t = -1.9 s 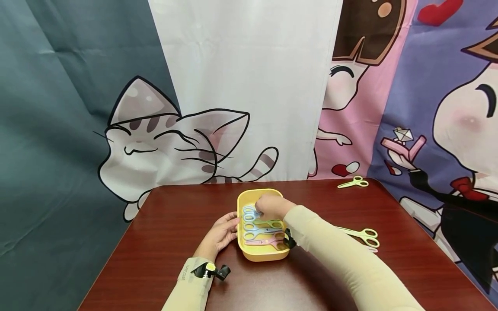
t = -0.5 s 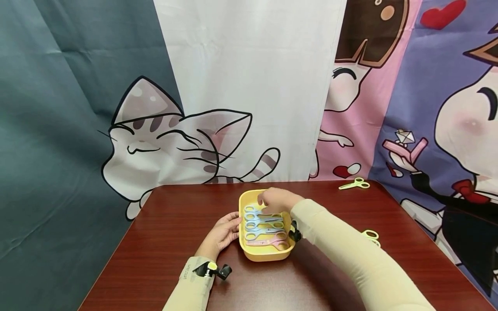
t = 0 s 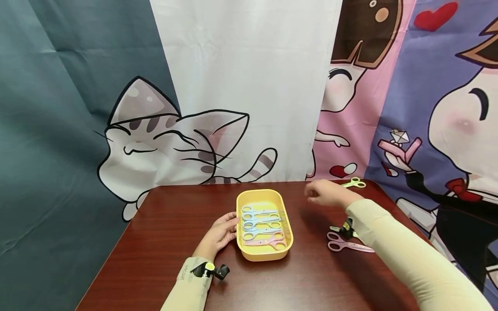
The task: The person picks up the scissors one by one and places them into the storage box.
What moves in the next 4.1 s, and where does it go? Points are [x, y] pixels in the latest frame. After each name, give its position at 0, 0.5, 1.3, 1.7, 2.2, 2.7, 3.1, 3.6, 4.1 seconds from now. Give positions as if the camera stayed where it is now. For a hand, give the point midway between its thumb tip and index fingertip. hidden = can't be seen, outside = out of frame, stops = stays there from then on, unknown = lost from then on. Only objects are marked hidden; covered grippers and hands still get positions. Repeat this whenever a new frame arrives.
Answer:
light green scissors: [342, 231] [342, 231] [339, 217] [296, 199] [261, 201] [260, 207] [260, 210] stops
right hand: [308, 200] [347, 230] [336, 219] [295, 201] [261, 203] [258, 210] [257, 213] [258, 213] [259, 204]

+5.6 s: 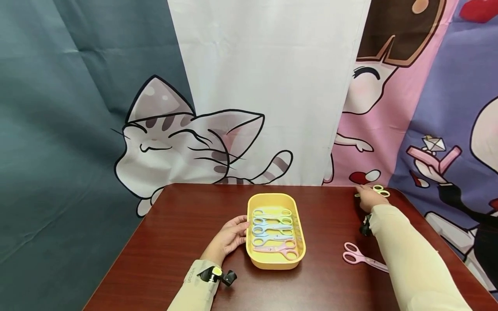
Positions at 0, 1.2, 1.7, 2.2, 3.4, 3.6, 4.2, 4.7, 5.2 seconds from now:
light green scissors: [373, 192] [369, 205] [371, 205] [364, 210] [277, 208] [269, 218] [268, 233] [270, 236] [276, 237]
right hand: [361, 195] [367, 207] [366, 209] [362, 211] [275, 210] [266, 220] [262, 238] [264, 238] [283, 221]

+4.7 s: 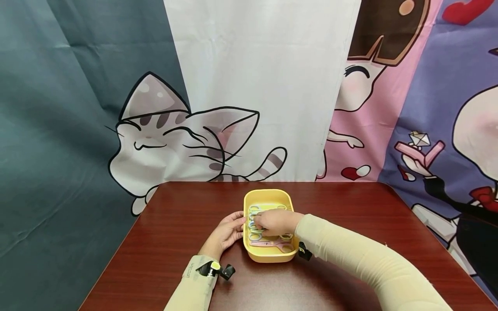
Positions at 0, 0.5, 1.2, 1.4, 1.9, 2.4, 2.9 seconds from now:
pink scissors: [357, 250] [357, 250] [357, 250] [360, 250] [358, 248] [323, 224] [280, 228]
right hand: [261, 233] [278, 216] [350, 239] [357, 249] [359, 251] [324, 227] [286, 230]

